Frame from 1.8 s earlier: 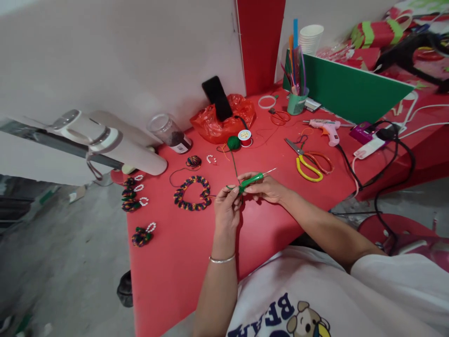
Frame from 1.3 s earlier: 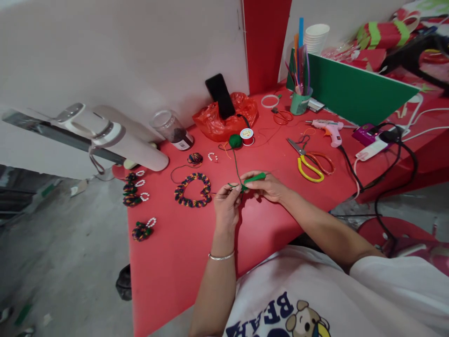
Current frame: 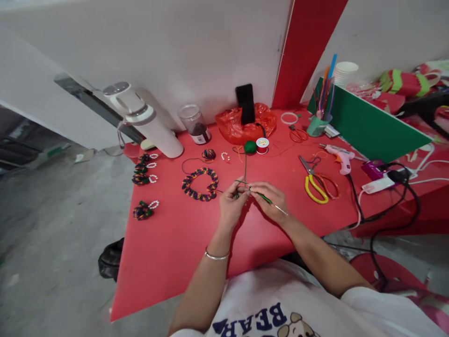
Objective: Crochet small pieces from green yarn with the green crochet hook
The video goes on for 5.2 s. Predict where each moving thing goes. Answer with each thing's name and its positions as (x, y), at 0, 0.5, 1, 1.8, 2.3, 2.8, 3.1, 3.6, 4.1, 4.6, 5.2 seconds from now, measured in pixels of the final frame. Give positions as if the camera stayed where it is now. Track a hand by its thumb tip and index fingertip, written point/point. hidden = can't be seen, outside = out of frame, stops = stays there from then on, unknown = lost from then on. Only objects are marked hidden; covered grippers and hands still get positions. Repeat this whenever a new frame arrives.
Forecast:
green crochet hook: (266, 198) (271, 187) (269, 183) (274, 184) (275, 186) (268, 197) (265, 202) (264, 197) (272, 190) (267, 191) (267, 195)
left hand: (252, 191)/(245, 178) (251, 197)/(248, 188) (252, 195)/(248, 186) (250, 197)/(247, 189) (247, 195)/(246, 187) (244, 188)/(240, 184) (243, 187)/(239, 184) (242, 195)/(242, 188) (243, 196)/(242, 189) (242, 188)/(245, 184) (246, 190)/(243, 182)
right hand: (253, 195)/(248, 193) (263, 187)/(259, 186) (261, 185)/(257, 185) (264, 187)/(261, 189) (261, 189)/(257, 190) (255, 197)/(248, 195) (253, 199)/(245, 196) (253, 202)/(245, 199) (261, 193)/(257, 195) (254, 193)/(249, 194) (255, 195)/(248, 194)

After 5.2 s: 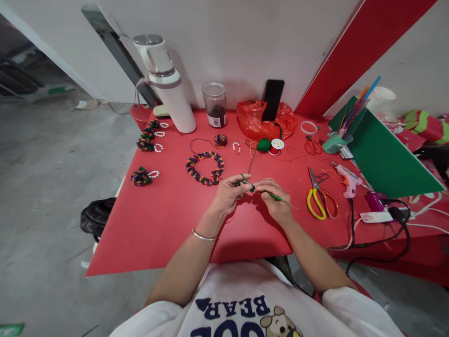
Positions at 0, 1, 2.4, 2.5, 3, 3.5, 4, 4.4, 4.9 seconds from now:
green crochet hook: (274, 197) (281, 202) (285, 206) (284, 206) (286, 206) (287, 202) (283, 214) (288, 204) (275, 206)
right hand: (262, 193)/(254, 190) (264, 202)/(256, 195) (265, 205)/(258, 200) (264, 205)/(258, 201) (267, 203)/(261, 199) (270, 199)/(263, 196) (263, 208)/(257, 203) (270, 203)/(263, 200) (260, 197)/(253, 193)

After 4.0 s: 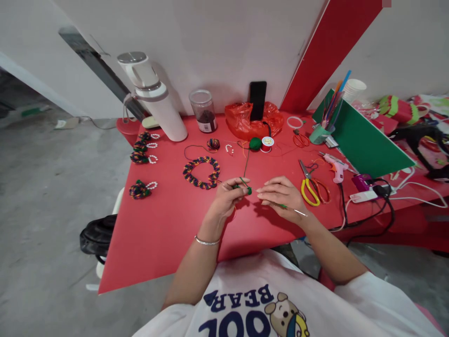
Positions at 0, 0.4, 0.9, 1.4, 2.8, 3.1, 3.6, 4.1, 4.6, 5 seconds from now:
green crochet hook: (280, 205) (283, 196) (272, 199) (272, 198) (284, 194) (286, 194) (279, 194) (274, 190) (278, 190) (277, 192)
right hand: (261, 203)/(255, 198) (267, 197)/(260, 195) (257, 193)/(251, 190) (257, 198)/(249, 192) (270, 198)/(262, 196) (271, 196)/(264, 194) (267, 195)/(259, 193) (265, 188)/(259, 185) (268, 188)/(260, 187) (265, 190)/(258, 189)

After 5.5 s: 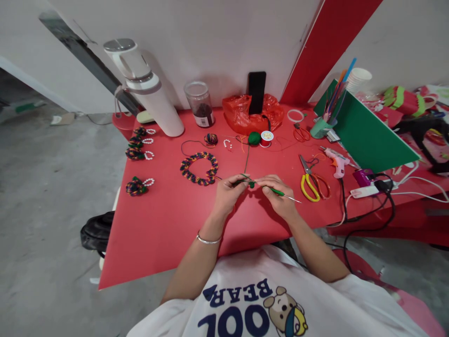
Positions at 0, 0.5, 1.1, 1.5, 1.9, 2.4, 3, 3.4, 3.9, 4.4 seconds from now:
green crochet hook: (276, 191) (276, 191) (266, 200) (275, 190) (280, 189) (282, 189) (280, 191) (272, 201) (267, 205) (262, 206)
right hand: (263, 187)/(256, 185) (263, 187)/(257, 186) (255, 191)/(250, 187) (265, 191)/(256, 188) (269, 190)/(262, 188) (271, 192)/(262, 192) (266, 194)/(259, 195) (259, 197)/(253, 193) (254, 197)/(249, 192) (251, 198)/(246, 192)

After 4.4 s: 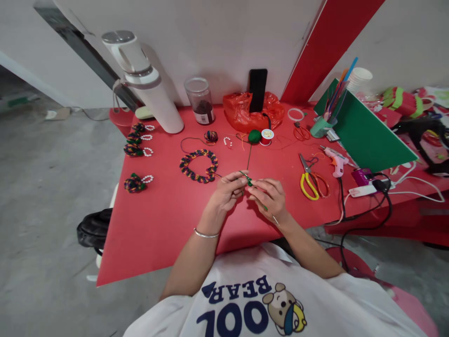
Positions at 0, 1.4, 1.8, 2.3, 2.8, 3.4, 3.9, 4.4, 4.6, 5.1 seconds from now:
green crochet hook: (262, 204) (283, 188) (275, 192) (276, 194) (265, 200) (275, 198) (280, 200) stops
left hand: (250, 181)/(248, 174) (253, 188)/(251, 183) (253, 185)/(251, 178) (255, 183)/(250, 173) (251, 182)/(249, 172) (252, 188)/(253, 177) stops
right hand: (252, 195)/(247, 190) (270, 189)/(262, 191) (264, 191)/(256, 188) (263, 190)/(255, 187) (253, 193)/(247, 186) (261, 199)/(254, 192) (264, 201)/(258, 193) stops

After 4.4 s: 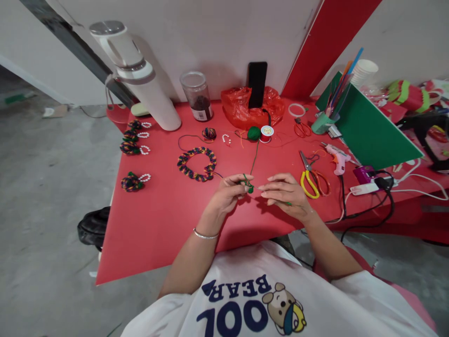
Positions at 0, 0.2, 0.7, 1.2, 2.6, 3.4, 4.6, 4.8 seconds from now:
green crochet hook: (283, 201) (284, 200) (282, 200) (284, 199) (287, 189) (284, 194) (283, 186) (284, 183)
right hand: (265, 202)/(258, 196) (266, 201)/(259, 194) (265, 200)/(258, 195) (266, 201)/(258, 195) (268, 193)/(262, 192) (266, 197)/(260, 196) (272, 181)/(268, 183) (273, 179)/(269, 180)

